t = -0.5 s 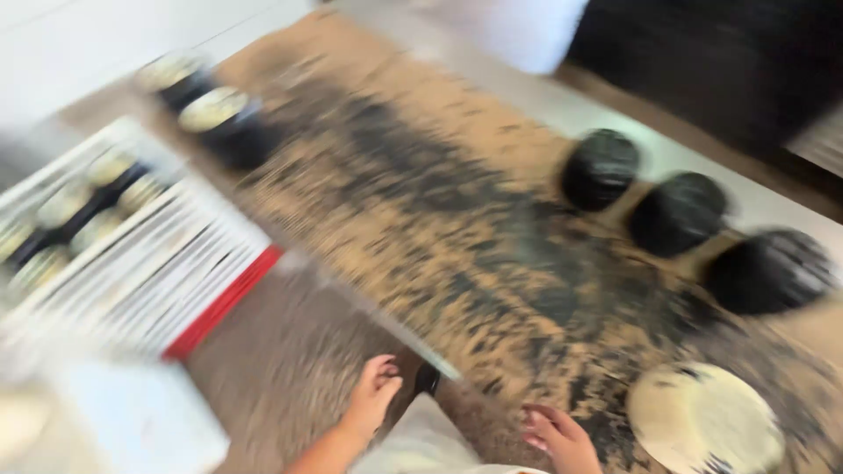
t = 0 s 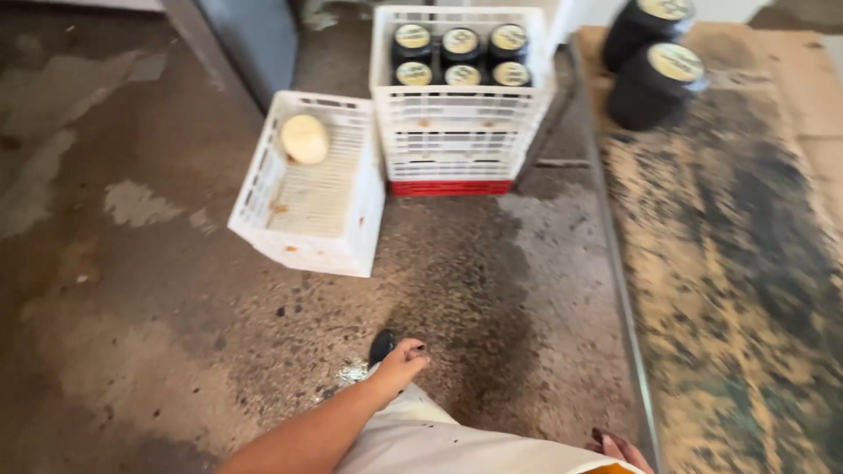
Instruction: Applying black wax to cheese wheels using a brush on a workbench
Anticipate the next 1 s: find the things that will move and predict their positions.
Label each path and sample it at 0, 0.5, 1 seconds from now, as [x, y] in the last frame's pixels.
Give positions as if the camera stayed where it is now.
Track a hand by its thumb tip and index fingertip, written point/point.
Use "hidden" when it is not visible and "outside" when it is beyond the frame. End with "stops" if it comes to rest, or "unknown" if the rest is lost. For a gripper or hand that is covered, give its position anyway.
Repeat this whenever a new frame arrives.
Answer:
shallow white perforated plastic crate: [311, 178] [311, 178] [331, 207]
left hand: [428, 357]/[424, 345] [263, 261]/[262, 258] [240, 163]/[239, 167]
right hand: [603, 437]/[593, 435] [408, 267]/[412, 281] [339, 125]/[344, 138]

